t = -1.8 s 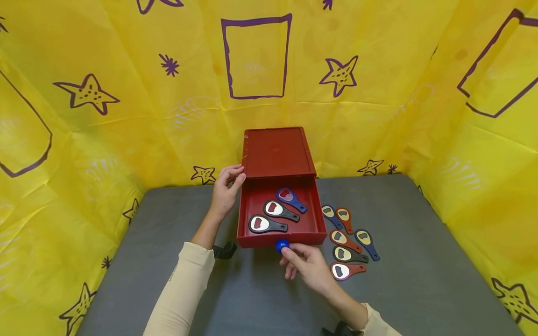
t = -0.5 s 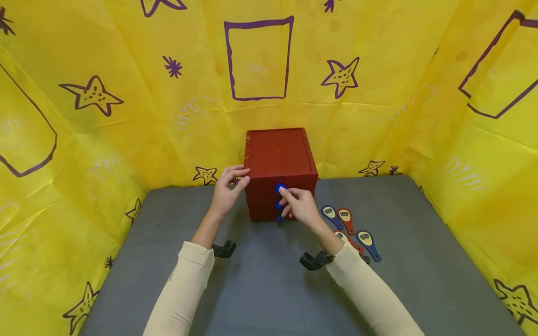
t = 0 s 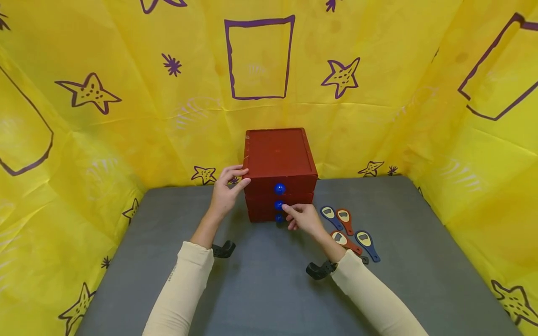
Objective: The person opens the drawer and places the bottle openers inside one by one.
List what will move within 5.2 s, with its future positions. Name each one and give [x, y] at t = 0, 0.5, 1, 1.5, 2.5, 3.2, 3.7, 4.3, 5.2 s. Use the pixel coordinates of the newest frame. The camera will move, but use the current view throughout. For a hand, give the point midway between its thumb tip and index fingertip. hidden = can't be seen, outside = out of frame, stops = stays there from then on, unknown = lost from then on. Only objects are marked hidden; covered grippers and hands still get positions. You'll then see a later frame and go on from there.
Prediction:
red middle drawer with blue knob: [280, 202] [280, 204] [282, 220] [282, 229] stops
blue bottle opener: [367, 245] [367, 245] [367, 245] [367, 245] [367, 245] [367, 245] [365, 241] [365, 240] [372, 225]
right hand: [280, 211] [276, 213] [279, 251] [279, 268] [314, 273] [373, 260] [375, 259] [372, 254] [377, 238]

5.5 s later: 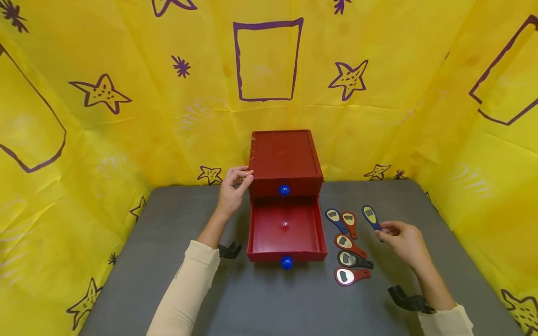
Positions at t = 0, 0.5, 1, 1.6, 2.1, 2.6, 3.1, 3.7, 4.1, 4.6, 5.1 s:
blue bottle opener: [372, 219] [351, 202] [307, 212] [273, 224] [268, 233] [267, 238] stops
right hand: [378, 233] [357, 215] [314, 224] [277, 235] [274, 244] [266, 238] [292, 222] [339, 230] [356, 254] stops

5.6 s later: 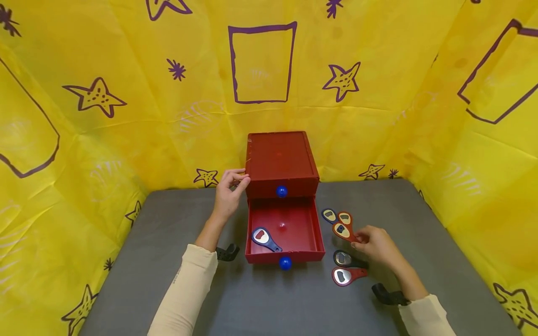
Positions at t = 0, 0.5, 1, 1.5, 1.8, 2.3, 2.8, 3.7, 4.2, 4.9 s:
red bottle opener: [346, 233] [339, 219] [313, 210] [287, 217] [280, 222] [279, 226] stops
right hand: [353, 244] [344, 229] [319, 220] [293, 226] [283, 230] [282, 235] [284, 224] [329, 198] [336, 215] [338, 228]

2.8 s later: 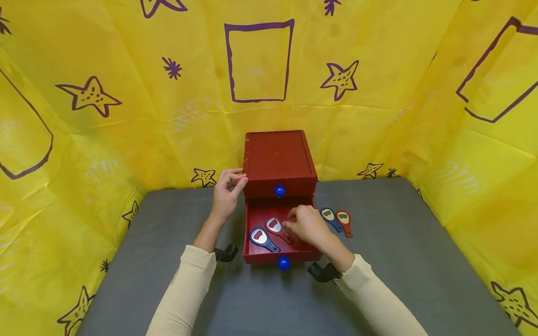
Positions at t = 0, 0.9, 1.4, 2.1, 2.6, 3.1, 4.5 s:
blue bottle opener: [330, 218] [330, 218] [330, 218] [330, 217] [330, 218] [331, 216] [336, 178]
right hand: [282, 224] [327, 197] [334, 214] [336, 227] [335, 229] [339, 228] [341, 191]

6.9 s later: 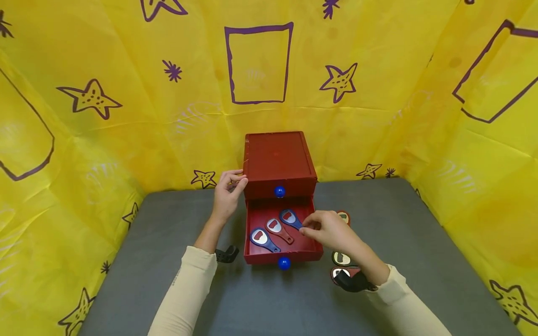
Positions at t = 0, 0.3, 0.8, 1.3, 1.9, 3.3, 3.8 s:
red middle drawer with blue knob: [283, 231] [283, 231] [283, 231] [283, 231] [283, 231] [281, 205] [281, 205]
right hand: [299, 234] [306, 257] [292, 290] [279, 279] [276, 271] [274, 214] [279, 227]

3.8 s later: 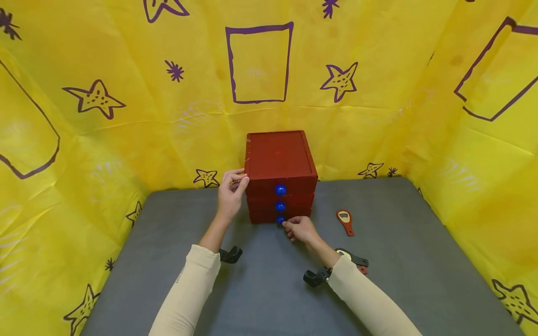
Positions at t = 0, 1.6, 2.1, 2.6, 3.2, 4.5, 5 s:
red bottom drawer with blue knob: [280, 217] [284, 241] stops
red bottle opener: [346, 221] [346, 221] [346, 221] [346, 220] [345, 219] [337, 200] [314, 215]
right hand: [280, 226] [282, 280] [311, 276] [347, 231] [350, 229] [343, 208] [322, 224]

